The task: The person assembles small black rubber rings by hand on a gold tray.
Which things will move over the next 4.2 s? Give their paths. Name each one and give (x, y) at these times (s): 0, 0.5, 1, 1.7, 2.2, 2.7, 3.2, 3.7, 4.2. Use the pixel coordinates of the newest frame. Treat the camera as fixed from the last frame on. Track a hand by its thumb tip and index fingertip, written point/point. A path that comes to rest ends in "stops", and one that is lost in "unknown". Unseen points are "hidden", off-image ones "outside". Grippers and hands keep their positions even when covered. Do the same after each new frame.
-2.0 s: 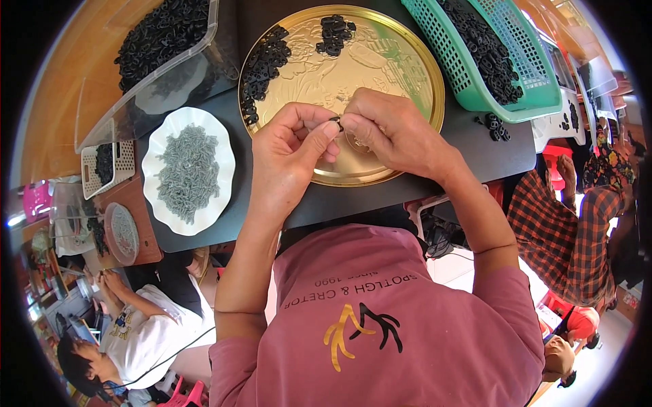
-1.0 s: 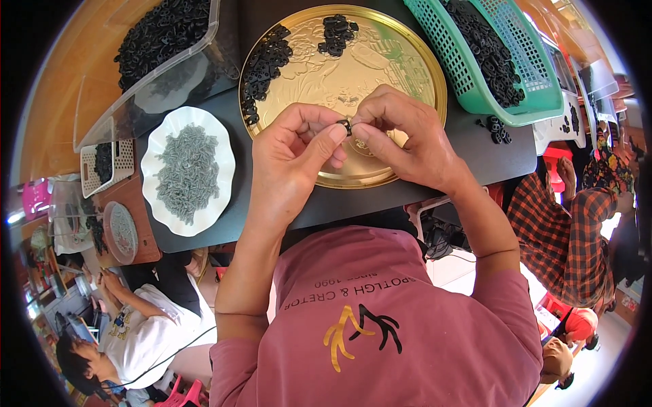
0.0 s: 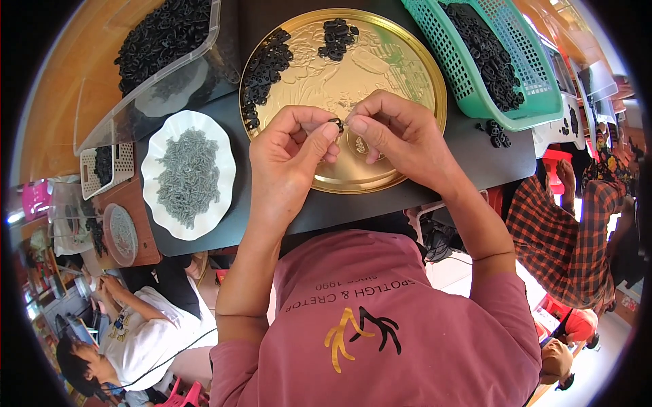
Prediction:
small black plastic insert: (336, 125) (337, 127) (329, 119) (323, 115) (318, 113) (323, 122) (342, 124) stops
black oval ring shell: hidden hidden hidden (343, 71) (340, 82) (348, 96) (359, 96) (355, 107) (345, 112)
left hand: (333, 128)/(331, 121) (337, 131)/(334, 124) (326, 122)/(324, 116) (319, 118)/(318, 111) (316, 115)/(316, 108) (323, 125)/(319, 114) (337, 128)/(334, 117) stops
right hand: (354, 125)/(353, 126) (350, 128)/(354, 128) (351, 83)/(350, 80) (349, 75)/(349, 65) (350, 85)/(343, 78) (361, 105)/(352, 91) (370, 107)/(363, 89) (366, 118)/(357, 99) (360, 122)/(350, 104)

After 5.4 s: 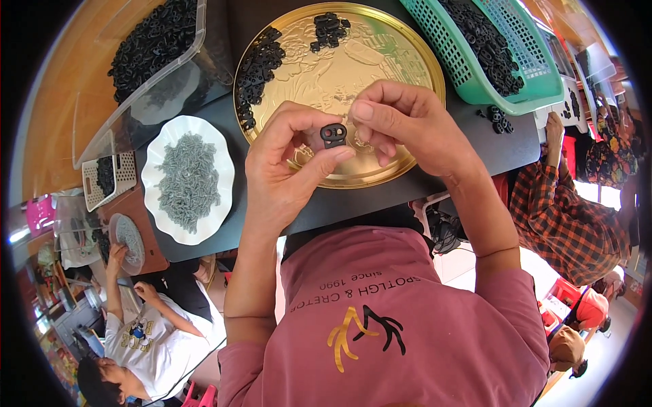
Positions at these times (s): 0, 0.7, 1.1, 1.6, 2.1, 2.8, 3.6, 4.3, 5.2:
small black plastic insert: (334, 142) (327, 149) (324, 149) (327, 149) (464, 36) hidden hidden hidden hidden
black oval ring shell: (333, 132) (326, 143) (325, 144) (327, 143) (461, 30) hidden hidden hidden hidden
small black plastic insert: hidden hidden hidden hidden hidden (315, 47) (315, 68) (316, 92) (306, 154)
left hand: (348, 154)/(336, 124) (341, 153)/(327, 133) (338, 153)/(327, 135) (338, 163)/(331, 123) (343, 156)/(342, 118) (343, 148)/(343, 132) (340, 143)/(338, 131) (312, 121)/(308, 114) (303, 162)/(304, 146)
right hand: (357, 116)/(348, 114) (343, 134)/(340, 149) (342, 133)/(340, 154) (349, 141)/(338, 157) (476, 49)/(464, 40) (327, 45)/(325, 41) (329, 63)/(327, 56) (319, 87)/(319, 87) (376, 104)/(377, 97)

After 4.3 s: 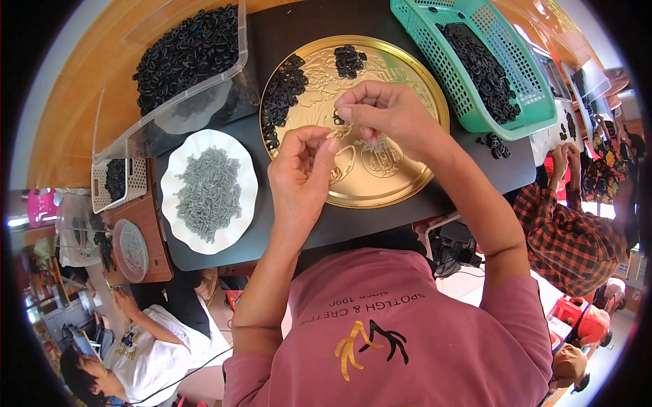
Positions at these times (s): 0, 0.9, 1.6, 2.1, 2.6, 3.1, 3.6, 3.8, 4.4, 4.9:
small black plastic insert: (339, 118) (328, 174) (322, 174) (325, 170) (325, 169) (323, 166) (334, 150) (343, 145) (352, 142) (352, 144)
left hand: (335, 144)/(331, 138) (324, 181)/(326, 166) (322, 182)/(318, 167) (322, 178)/(317, 164) (322, 175)/(318, 164) (318, 169)/(317, 161) (331, 153)/(332, 145) (339, 150)/(340, 143) (346, 149)/(346, 141) (347, 150)/(347, 144)
right hand: (343, 114)/(342, 114) (390, 132)/(391, 126) (367, 136)/(372, 132) (375, 125)/(379, 120) (366, 131)/(372, 126) (366, 127)/(373, 124) (364, 121)/(365, 121) (365, 133)/(360, 127) (366, 135)/(360, 133) (365, 134)/(369, 131)

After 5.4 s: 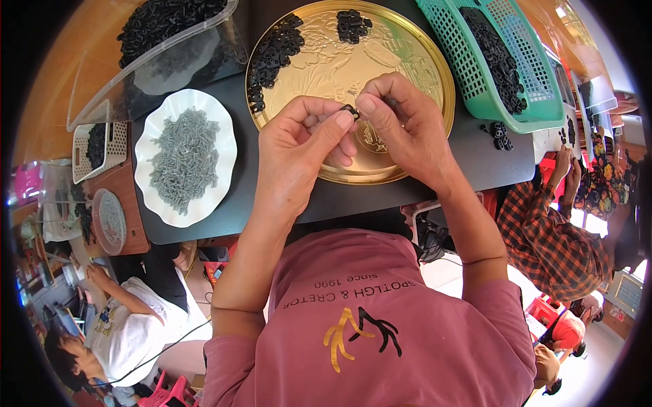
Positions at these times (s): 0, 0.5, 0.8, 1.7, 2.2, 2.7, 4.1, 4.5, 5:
small black plastic insert: (349, 111) (344, 106) (346, 108) (352, 106) (343, 106) (349, 109) (325, 91) (329, 94) (331, 96)
left hand: (345, 117)/(345, 111) (344, 113)/(343, 109) (342, 111)/(342, 108) (351, 112)/(350, 109) (341, 107)/(341, 106) (347, 112)/(348, 111) (321, 93)/(323, 91) (324, 95)/(328, 93) (326, 96)/(329, 96)
right hand: (361, 106)/(365, 102) (352, 106)/(354, 107) (363, 100)/(359, 104) (359, 110)/(361, 109) (367, 106)/(370, 99) (362, 112)/(364, 114) (366, 43)/(364, 38) (357, 46)/(355, 39) (376, 28)/(370, 23)

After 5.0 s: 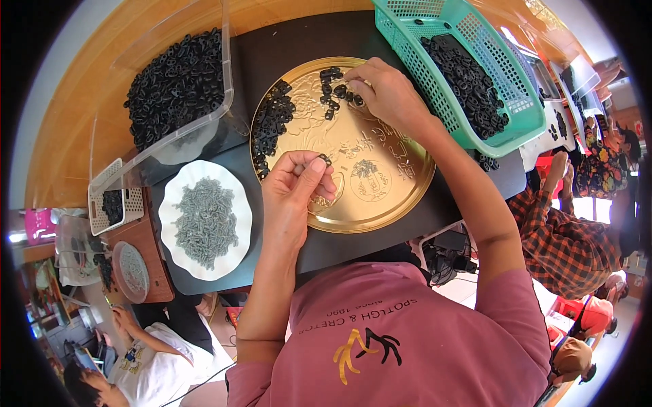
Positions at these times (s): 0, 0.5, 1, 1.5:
black oval ring shell: (340, 92) (337, 94) (335, 121) (339, 139)
right hand: (356, 84)/(351, 78) (341, 95)/(343, 88) (345, 120)/(340, 116) (350, 144)/(340, 127)

